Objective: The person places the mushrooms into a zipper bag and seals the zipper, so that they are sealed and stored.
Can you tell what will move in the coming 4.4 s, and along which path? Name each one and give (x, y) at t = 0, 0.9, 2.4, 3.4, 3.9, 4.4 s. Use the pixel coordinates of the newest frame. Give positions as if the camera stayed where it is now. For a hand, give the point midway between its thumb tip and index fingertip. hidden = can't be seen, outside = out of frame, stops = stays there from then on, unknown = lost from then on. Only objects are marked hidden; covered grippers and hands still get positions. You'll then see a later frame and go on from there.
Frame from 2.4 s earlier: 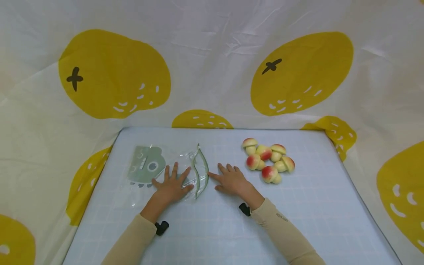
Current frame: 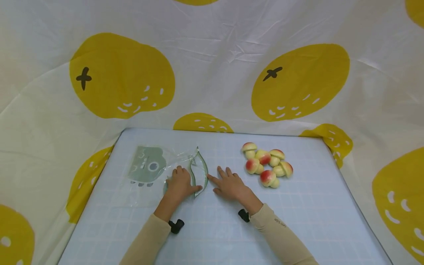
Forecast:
left hand: (191, 183) (186, 184) (183, 178) (185, 180) stops

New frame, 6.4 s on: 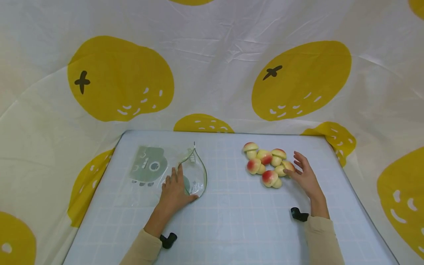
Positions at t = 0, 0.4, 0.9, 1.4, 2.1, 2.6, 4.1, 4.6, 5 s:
red-capped toy mushroom: (286, 169) (286, 169) (285, 169) (286, 169) (290, 167) (288, 162) (244, 158) (225, 159) (212, 162)
right hand: (291, 161) (290, 166) (289, 167) (289, 167) (293, 165) (291, 161) (246, 157) (226, 158) (212, 161)

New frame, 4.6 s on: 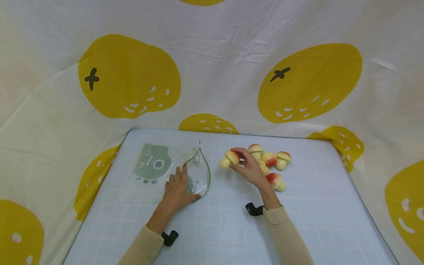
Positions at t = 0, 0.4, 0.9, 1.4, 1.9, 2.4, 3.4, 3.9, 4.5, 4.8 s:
red-capped toy mushroom: (230, 160) (217, 162) (202, 166) (200, 166) (198, 167) (192, 166) (184, 157) (180, 154) stops
right hand: (231, 158) (216, 161) (201, 166) (198, 165) (200, 165) (197, 172) (190, 165) (185, 162) (193, 163) (198, 165)

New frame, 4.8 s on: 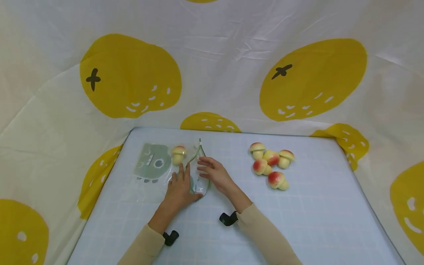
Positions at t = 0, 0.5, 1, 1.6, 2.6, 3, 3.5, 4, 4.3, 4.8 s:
right hand: (199, 163) (213, 163) (232, 160) (264, 153) (293, 152) (292, 153) (288, 154) (289, 156) (291, 156) (294, 154)

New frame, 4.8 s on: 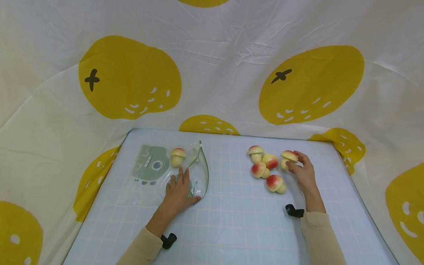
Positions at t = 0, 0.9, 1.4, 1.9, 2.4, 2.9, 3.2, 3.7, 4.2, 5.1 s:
red-capped toy mushroom: (288, 159) (272, 155) (261, 156) (243, 158) (225, 161) (205, 168) (199, 171) (198, 170) (193, 165) (182, 157)
right hand: (292, 157) (275, 152) (264, 153) (244, 156) (226, 160) (206, 166) (199, 168) (197, 166) (198, 166) (195, 156)

